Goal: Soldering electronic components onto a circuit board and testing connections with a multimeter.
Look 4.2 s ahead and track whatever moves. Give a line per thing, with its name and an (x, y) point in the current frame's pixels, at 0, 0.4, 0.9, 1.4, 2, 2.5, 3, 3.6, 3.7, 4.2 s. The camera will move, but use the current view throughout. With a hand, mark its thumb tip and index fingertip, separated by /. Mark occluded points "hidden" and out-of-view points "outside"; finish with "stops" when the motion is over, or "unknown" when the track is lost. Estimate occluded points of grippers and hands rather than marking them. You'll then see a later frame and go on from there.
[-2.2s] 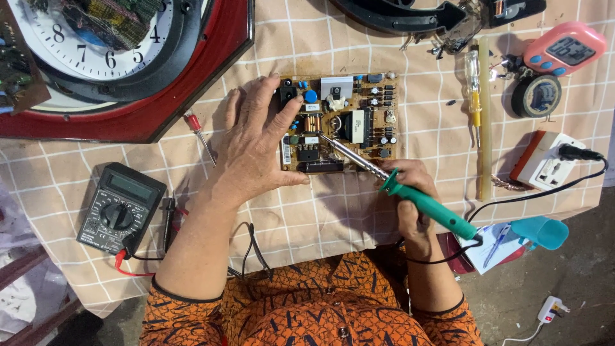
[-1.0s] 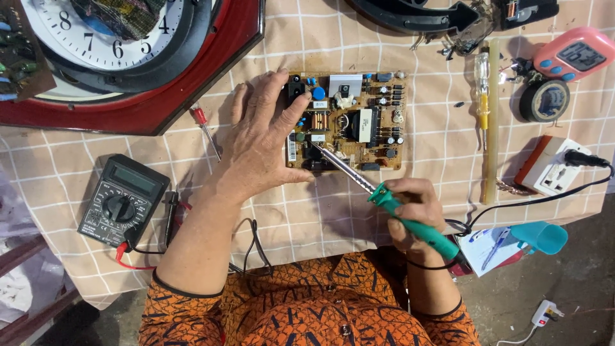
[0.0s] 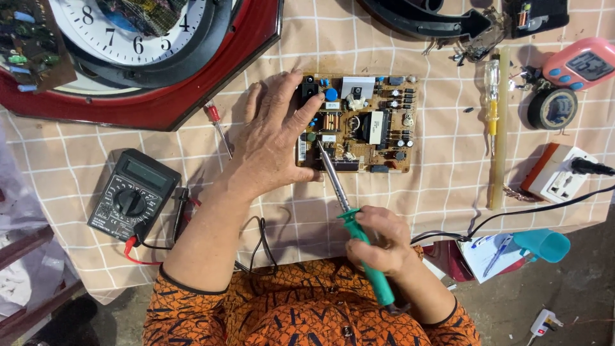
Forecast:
green-handled soldering iron: (355, 226) (339, 226) (341, 229) (445, 247) (449, 211) stops
right hand: (346, 240)/(352, 241) (330, 236)/(334, 243) (333, 240)/(333, 250) (459, 266)/(458, 260) (472, 217)/(471, 215) (469, 221)/(470, 219) (471, 226)/(471, 220) (466, 227)/(469, 222) (463, 229)/(468, 223) (462, 232)/(467, 225)

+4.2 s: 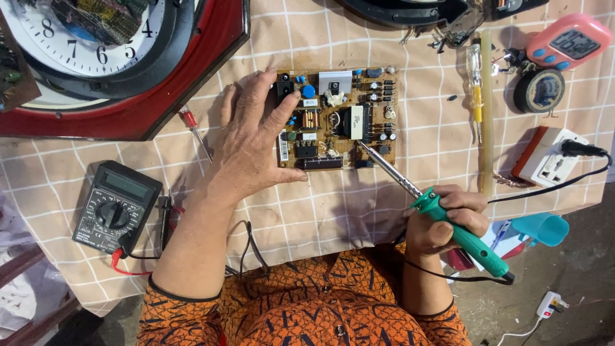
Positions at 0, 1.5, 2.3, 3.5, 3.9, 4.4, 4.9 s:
green-handled soldering iron: (432, 207) (441, 184) (434, 189) (438, 182) (435, 182) (437, 180) (440, 181)
right hand: (448, 225)/(454, 217) (470, 199)/(465, 188) (455, 205)/(462, 196) (453, 192)/(465, 184) (455, 194)/(462, 183) (462, 190)/(462, 181) (467, 193)/(467, 187)

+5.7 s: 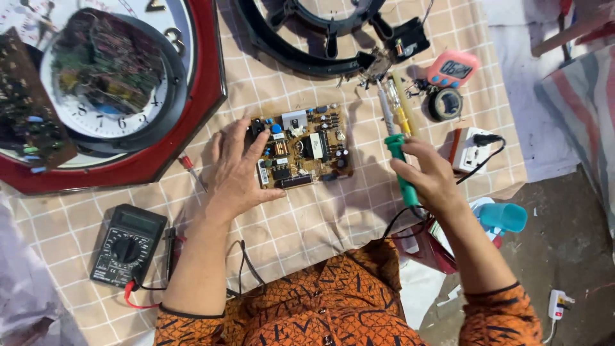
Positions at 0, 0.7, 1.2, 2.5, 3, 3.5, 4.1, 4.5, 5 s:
yellow and clear tester screwdriver: (398, 109) (398, 109) (398, 109) (398, 109) (393, 96) (421, 119) (267, 132) (259, 140) (267, 142)
left hand: (287, 194)/(268, 128) (282, 201)/(265, 133) (288, 193)/(264, 131) (267, 154)/(265, 131) (276, 162)/(264, 136) (278, 159)/(255, 139) (267, 156)/(250, 140) (231, 162)/(219, 135) (259, 144)/(267, 130)
right hand: (401, 170)/(392, 165) (402, 125)/(390, 116) (414, 124)/(405, 118) (435, 196)/(430, 193) (400, 113)/(406, 103) (404, 128)/(413, 99) (258, 135)/(259, 120) (254, 144)/(242, 134) (272, 147)/(257, 120)

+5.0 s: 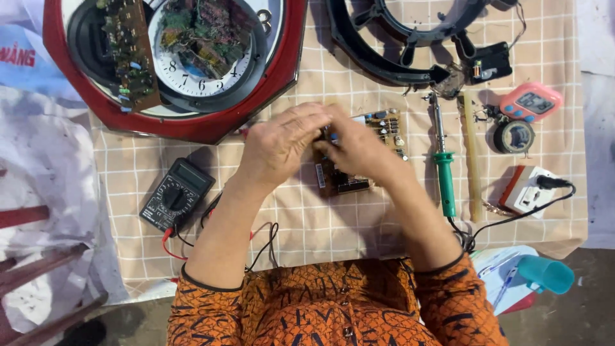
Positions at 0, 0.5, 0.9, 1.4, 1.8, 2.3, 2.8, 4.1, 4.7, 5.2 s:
yellow and clear tester screwdriver: (322, 133) (312, 128) (319, 131) (310, 132) (290, 120) (292, 129) (306, 124) (307, 112) (308, 111) (298, 128)
left hand: (319, 130)/(329, 119) (333, 124)/(313, 113) (315, 129)/(328, 119) (323, 116)/(327, 113) (310, 119)/(303, 108) (303, 125)/(310, 102) (332, 125)/(324, 112) (314, 113)/(324, 90) (321, 114)/(329, 91) (306, 141)/(304, 124)
right hand: (325, 139)/(317, 110) (363, 145)/(362, 115) (362, 142)/(363, 112) (362, 148)/(361, 120) (359, 143)/(359, 114) stops

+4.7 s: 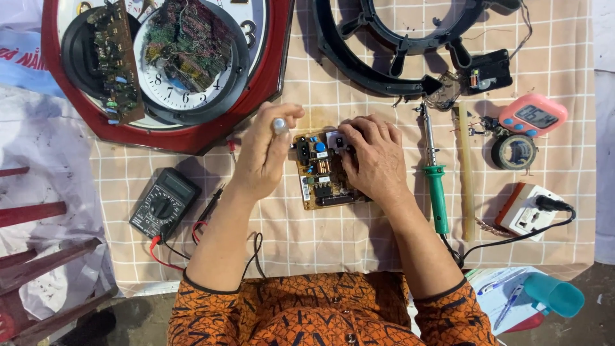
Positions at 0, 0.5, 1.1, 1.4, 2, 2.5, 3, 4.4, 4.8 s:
yellow and clear tester screwdriver: (282, 129) (283, 139) (276, 152) (282, 151) (382, 166) (357, 168) (355, 172) hidden (352, 187)
brown power supply circuit board: (341, 167) (340, 167) (340, 169) (345, 174) (348, 172) (342, 167) (342, 169) (383, 167) (377, 168)
left hand: (291, 133)/(302, 109) (291, 153)/(289, 136) (280, 162)/(272, 156) (294, 171)/(297, 145) (322, 149)/(331, 123) (324, 146)/(326, 129) (324, 147)/(326, 130) (361, 201)/(366, 186) (363, 188)/(361, 179)
right hand: (341, 153)/(341, 128) (343, 154)/(341, 127) (347, 155)/(343, 132) (361, 163)/(351, 135) (409, 182)/(405, 176) (377, 193)/(377, 191) (364, 195)/(369, 190) (352, 181)/(355, 159) (348, 175)/(344, 155)

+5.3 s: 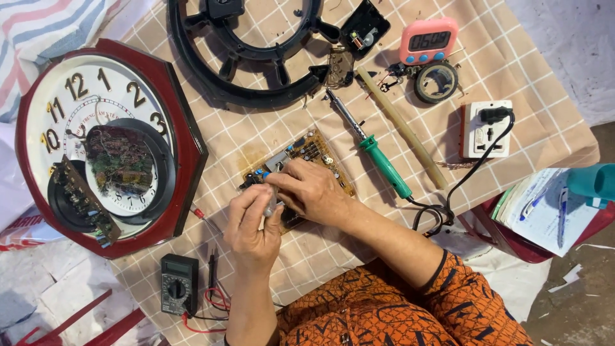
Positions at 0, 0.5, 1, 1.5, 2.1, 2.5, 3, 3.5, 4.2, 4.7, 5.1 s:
yellow and clear tester screwdriver: (270, 200) (267, 197) (255, 192) (257, 189) (259, 186) (263, 200) (267, 198) (257, 188) (280, 188) (304, 168) (312, 161)
brown power supply circuit board: (300, 176) (300, 179) (297, 185) (294, 183) (291, 181) (296, 177) (296, 177) (288, 181) (296, 178) (298, 175) (299, 172)
left hand: (278, 203)/(270, 192) (272, 202)/(266, 192) (252, 199)/(251, 187) (255, 201)/(253, 187) (254, 202)/(258, 194) (269, 203)/(263, 194) (270, 198)/(269, 191) (263, 200)/(256, 191) (275, 198)/(266, 191) (300, 177)/(295, 164) (306, 170)/(305, 153)
right hand: (275, 192)/(265, 177) (275, 188)/(265, 175) (309, 155)/(303, 147) (319, 177)/(308, 152) (297, 193)/(282, 180) (271, 192)/(262, 178) (273, 194)/(262, 178) (330, 188)/(319, 181) (345, 191)/(338, 195) stops

